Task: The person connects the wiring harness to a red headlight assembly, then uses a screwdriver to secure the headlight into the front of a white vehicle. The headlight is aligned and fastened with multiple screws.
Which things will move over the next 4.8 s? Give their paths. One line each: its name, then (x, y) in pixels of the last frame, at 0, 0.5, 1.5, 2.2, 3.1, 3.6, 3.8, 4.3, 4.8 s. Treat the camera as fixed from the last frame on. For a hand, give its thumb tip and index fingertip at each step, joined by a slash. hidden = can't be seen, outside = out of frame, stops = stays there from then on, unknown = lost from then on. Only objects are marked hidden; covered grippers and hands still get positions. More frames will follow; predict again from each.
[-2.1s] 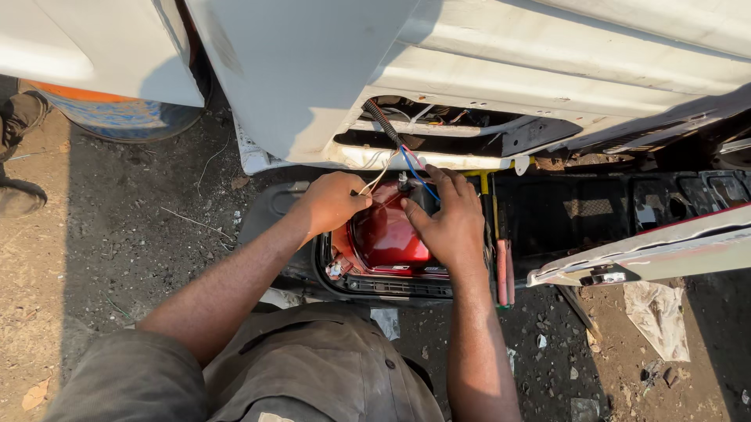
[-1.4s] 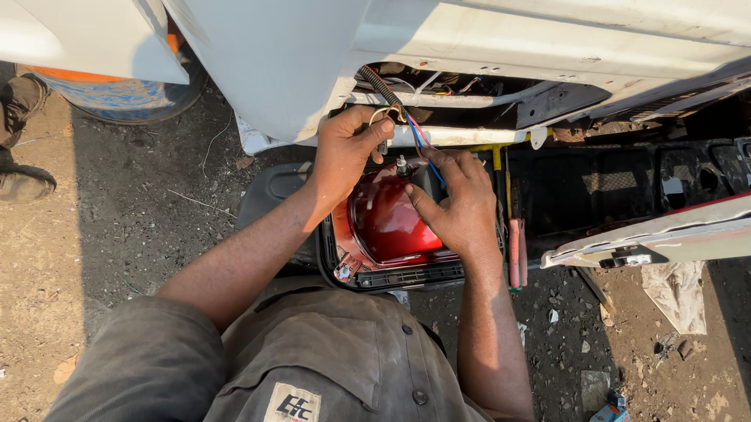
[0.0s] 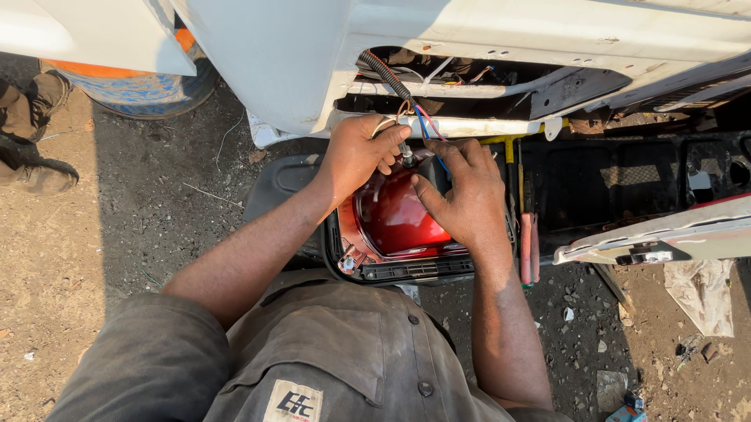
left hand: (403, 132)/(402, 141) (405, 141)/(401, 142) (365, 172)/(360, 167) (400, 119)/(398, 127) (397, 122)/(389, 130) (397, 132)/(378, 138) (402, 132)/(388, 137) (395, 133)/(377, 142) (389, 129)/(381, 137)
right hand: (414, 181)/(430, 143) (417, 178)/(427, 150) (418, 185)/(429, 158) (414, 186)/(430, 157) (416, 184)/(432, 154) (414, 187)/(428, 156) stops

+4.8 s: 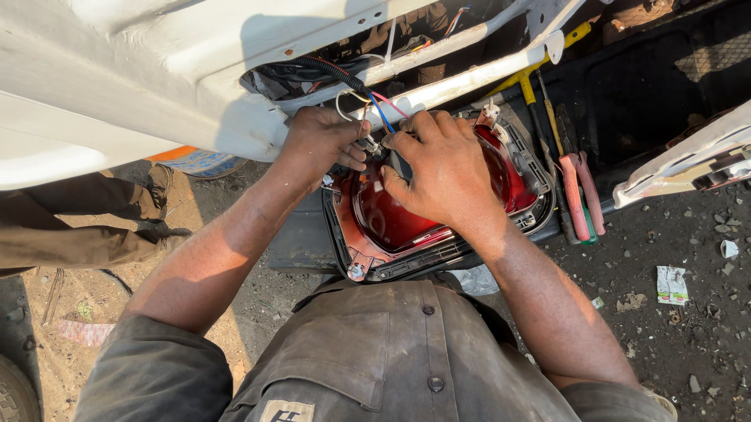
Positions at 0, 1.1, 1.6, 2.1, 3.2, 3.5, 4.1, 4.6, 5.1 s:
headlight assembly with red back and black rim: (434, 191) (434, 191) (434, 191) (434, 191) (434, 191) (434, 191) (434, 191) (396, 167) (388, 171)
small bulb socket on white and yellow wires: (370, 145) (360, 149) (362, 152) (363, 156) (355, 155) (356, 141) (352, 128) (352, 128) (324, 140)
left hand: (366, 123)/(365, 133) (366, 133)/(355, 142) (368, 136)/(365, 131) (373, 142)/(363, 138) (370, 136)/(363, 133) (379, 102)/(381, 102) (310, 216)/(324, 172) (303, 217)/(312, 179) (280, 209)/(270, 183)
right hand: (387, 172)/(393, 143) (382, 176)/(389, 143) (383, 173)/(392, 143) (385, 177)/(387, 144) (382, 169)/(385, 143) (384, 163)/(390, 136) (560, 188)/(567, 167) (492, 211)/(502, 183) (499, 197)/(520, 173)

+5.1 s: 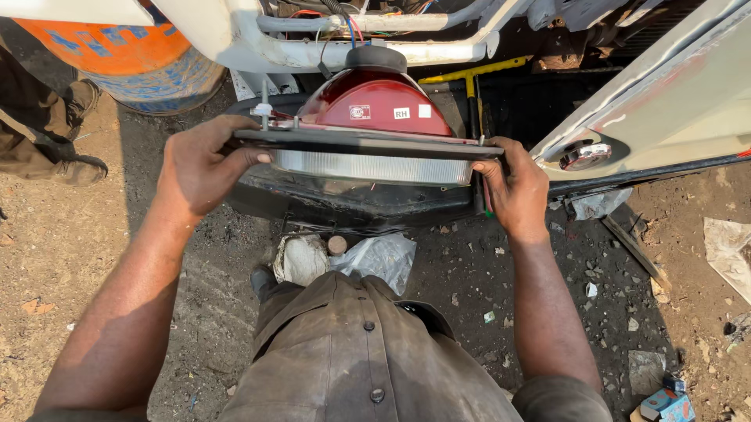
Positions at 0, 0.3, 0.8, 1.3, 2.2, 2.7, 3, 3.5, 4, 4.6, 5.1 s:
headlight assembly with red back and black rim: (373, 127) (342, 138) (318, 123) (312, 131) stops
long screwdriver with green handle and yellow shaft: (480, 127) (480, 127) (480, 127) (480, 127) (480, 117) (418, 236) (380, 263) (478, 333) (371, 278) (315, 257) (213, 227)
pliers with pink handles: (524, 140) (524, 140) (524, 140) (479, 146) (497, 156) (478, 146) stops
left hand: (258, 157)/(250, 127) (232, 104)/(220, 92) (200, 96)/(185, 76) (380, 233)/(382, 219) (481, 183)/(480, 140) (361, 292)/(360, 257) (342, 313)/(342, 287) (439, 359)/(449, 351) (352, 287)/(361, 283) (313, 306)/(309, 288) (253, 293)/(241, 279)
right hand: (472, 163)/(491, 143) (452, 154)/(466, 135) (485, 201)/(498, 183) (449, 187)/(471, 176) (481, 203)/(494, 194) (500, 187)/(484, 153) (487, 195)/(482, 158) (536, 289)/(529, 279) (392, 297)/(390, 288) (339, 281)/(327, 270) (304, 177)/(296, 166)

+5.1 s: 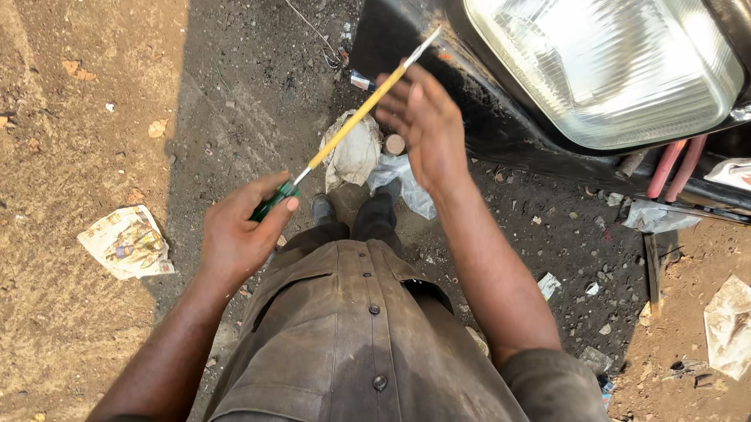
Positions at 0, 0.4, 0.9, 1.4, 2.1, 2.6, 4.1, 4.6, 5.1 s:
headlight assembly with red back and black rim: (604, 56) (604, 56) (604, 56) (604, 56) (559, 26) (549, 23) (533, 38) (531, 29) (535, 27)
long screwdriver with green handle and yellow shaft: (343, 131) (353, 90) (336, 74) (319, 76) (286, 85) (258, 79) (274, 104) stops
left hand: (295, 203)/(283, 177) (306, 167)/(293, 139) (273, 160)/(270, 135) (263, 163)/(246, 139) (246, 163)/(208, 145) (220, 150)/(176, 135) (232, 173)/(213, 181) (238, 163)/(226, 177) (253, 177)/(220, 165)
right hand: (417, 89)/(406, 66) (435, 0)/outside (422, 1)/outside (403, 5)/outside outside outside outside outside outside

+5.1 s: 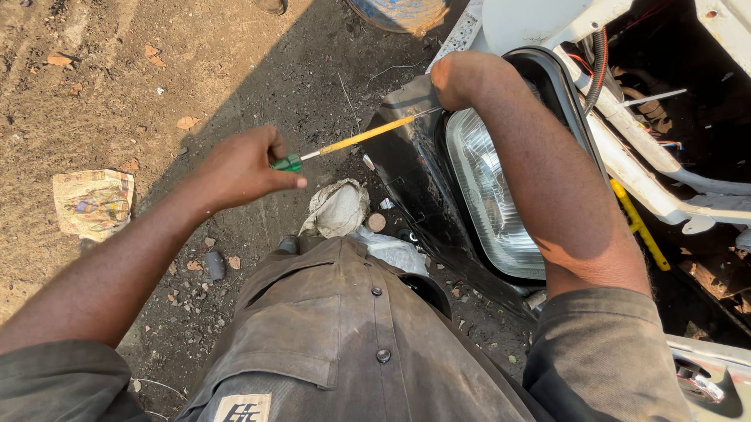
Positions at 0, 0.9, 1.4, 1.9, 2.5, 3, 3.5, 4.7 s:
headlight assembly with red back and black rim: (528, 173) (528, 173) (595, 173) stops
long screwdriver with green handle and yellow shaft: (350, 142) (351, 140) (274, 156) (389, 225) (564, 339) (543, 345) (537, 346) (531, 351)
pliers with pink handles: (593, 314) (593, 314) (593, 314) (603, 301) (641, 280) stops
left hand: (307, 180)/(281, 163) (307, 175)/(281, 168) (193, 175)/(193, 179) (312, 201)/(316, 194) (541, 350)/(552, 341) (601, 306)/(599, 306) (594, 311)/(590, 310) (590, 312)/(590, 312)
right hand: (457, 95)/(454, 93) (453, 107)/(451, 94) (549, 228)/(569, 223) (570, 299)/(580, 297) (477, 357)/(508, 359) (480, 392)/(505, 403) (484, 402)/(498, 399) (485, 406)/(493, 395)

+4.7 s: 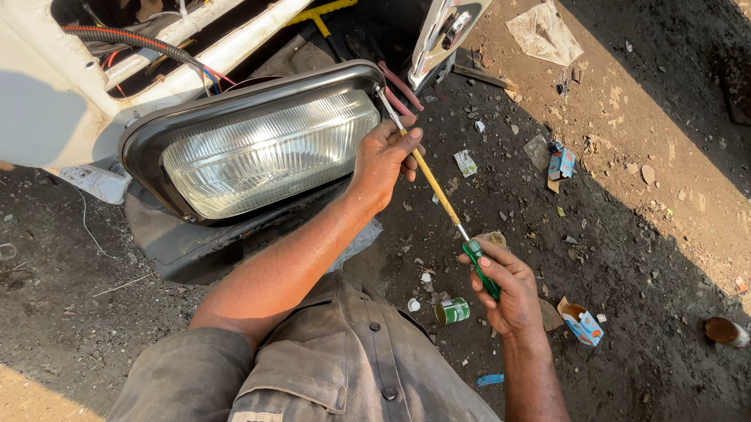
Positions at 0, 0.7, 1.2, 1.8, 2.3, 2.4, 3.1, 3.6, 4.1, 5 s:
headlight assembly with red back and black rim: (261, 147) (246, 144) (254, 136) (259, 138) (263, 141) (263, 141) (266, 134) (261, 146) (261, 140) (269, 127)
long screwdriver with green handle and yellow shaft: (442, 199) (444, 181) (451, 169) (451, 170) (451, 173) (446, 177) (455, 170) (447, 188) (444, 184) (446, 171)
left hand: (415, 134)/(415, 124) (359, 81)/(368, 64) (369, 97)/(367, 69) (376, 95)/(375, 95) (369, 90)/(382, 84) (368, 92)/(386, 81) (368, 94)/(385, 70) (357, 97)/(379, 101) (350, 93)/(374, 94) (352, 83)/(368, 85)
right hand: (482, 260)/(474, 241) (486, 248)/(488, 220) (488, 234)/(497, 203) (507, 218)/(498, 201) (515, 212)/(488, 206) (495, 228)/(476, 232) (494, 230)/(506, 203) (497, 223)/(487, 212) (494, 221)/(476, 218) (486, 225)/(494, 209)

